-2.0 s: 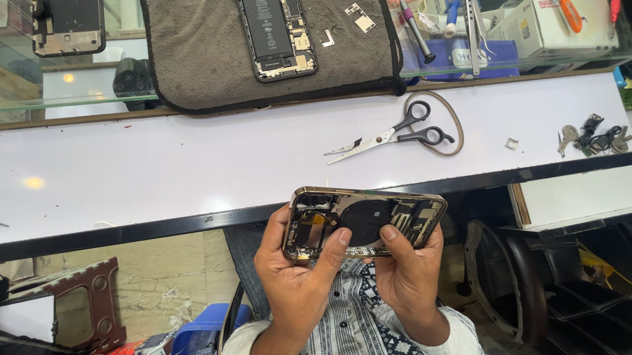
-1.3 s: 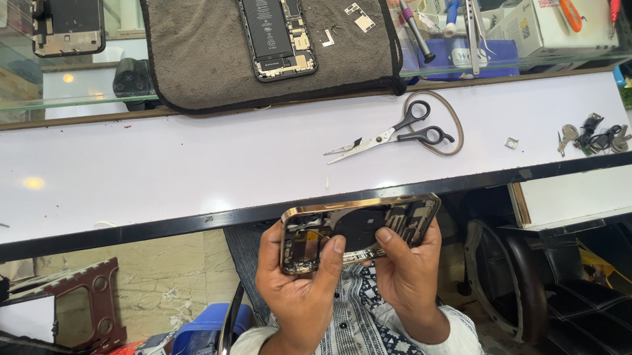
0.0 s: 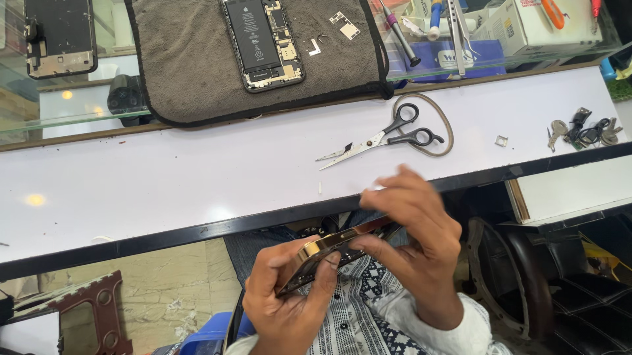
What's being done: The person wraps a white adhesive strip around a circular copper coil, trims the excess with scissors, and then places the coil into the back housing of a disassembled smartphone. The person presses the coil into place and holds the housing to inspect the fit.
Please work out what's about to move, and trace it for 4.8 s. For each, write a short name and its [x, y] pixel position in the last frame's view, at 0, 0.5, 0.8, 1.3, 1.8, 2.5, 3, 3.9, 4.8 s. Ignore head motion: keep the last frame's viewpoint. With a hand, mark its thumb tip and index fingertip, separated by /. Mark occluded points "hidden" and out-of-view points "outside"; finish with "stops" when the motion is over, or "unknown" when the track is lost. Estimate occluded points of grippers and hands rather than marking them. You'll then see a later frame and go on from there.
gold smartphone back housing: [331, 254] [332, 250] [348, 224] [363, 230] [357, 213] [351, 211] [343, 208] [344, 210] [332, 224]
left hand: [330, 259]/[306, 245] [340, 256]/[329, 226] [349, 242]/[340, 220] [352, 250]/[343, 235] [343, 226]/[336, 212] [347, 234]/[340, 211] [339, 232]/[327, 202] [337, 232]/[326, 204] [342, 235]/[319, 206]
right hand: [349, 242]/[366, 197] [359, 230]/[363, 220] [373, 216]/[374, 205] [373, 228]/[377, 212] [377, 210]/[372, 198] [371, 211]/[365, 187] [359, 235]/[358, 187] [355, 233]/[355, 191] [351, 236]/[345, 190]

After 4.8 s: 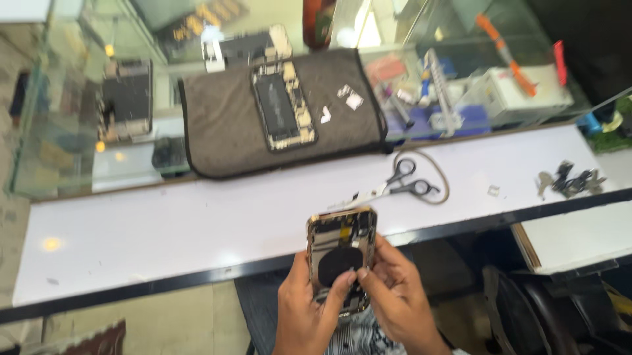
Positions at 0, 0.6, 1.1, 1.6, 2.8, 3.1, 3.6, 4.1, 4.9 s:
gold smartphone back housing: [342, 260] [336, 279] [356, 254] [360, 251] [356, 272] [350, 273] [351, 267] [353, 253] [367, 210]
left hand: [351, 270]/[330, 244] [346, 292]/[332, 270] [350, 273]/[341, 254] [356, 260]/[346, 247] [359, 263]/[347, 246] [350, 265]/[340, 247] [340, 261]/[342, 256] [341, 263]/[337, 241] [350, 246]/[346, 210]
right hand: [359, 272]/[353, 230] [359, 292]/[352, 248] [372, 266]/[370, 225] [375, 251]/[372, 228] [366, 258]/[361, 239] [362, 261]/[353, 241] [368, 255]/[354, 241] [371, 241]/[357, 225] [375, 231]/[375, 188]

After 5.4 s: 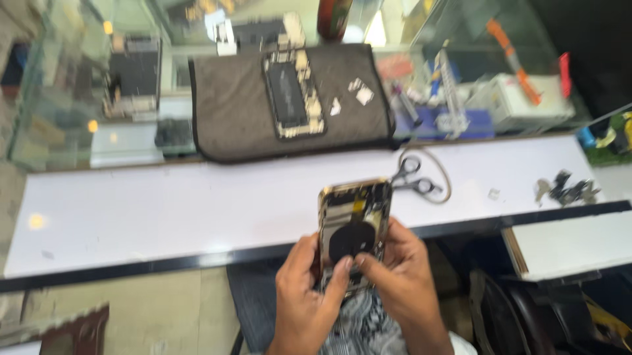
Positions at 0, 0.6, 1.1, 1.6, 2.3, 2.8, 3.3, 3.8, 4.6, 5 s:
gold smartphone back housing: [354, 237] [345, 238] [347, 240] [347, 242] [353, 247] [366, 251] [373, 254] [363, 246] [362, 229] [364, 230]
left hand: [346, 260]/[334, 234] [345, 250]/[330, 229] [349, 250]/[333, 236] [341, 251]/[330, 247] [350, 241]/[348, 230] [373, 243]/[368, 239] [381, 247]/[369, 232] [352, 238]/[356, 231] [352, 248]/[348, 238] [358, 253]/[354, 238]
right hand: [356, 256]/[357, 222] [363, 252]/[357, 220] [367, 245]/[356, 230] [364, 249]/[356, 230] [375, 238]/[366, 226] [378, 239]/[372, 224] [383, 239]/[374, 229] [379, 232]/[367, 225] [378, 242]/[372, 214] [377, 241]/[376, 207]

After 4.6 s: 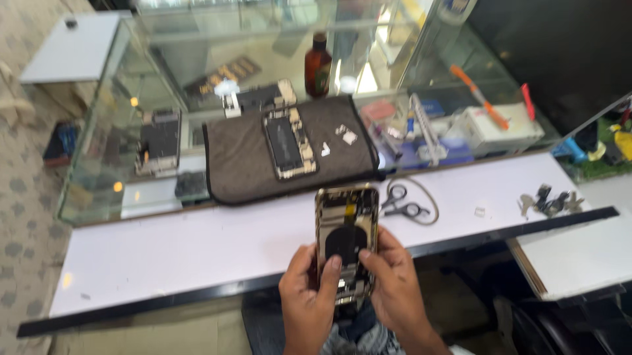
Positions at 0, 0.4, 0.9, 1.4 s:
right hand: [362, 254]/[356, 229] [359, 252]/[357, 221] [351, 260]/[351, 225] [348, 260]/[349, 233]

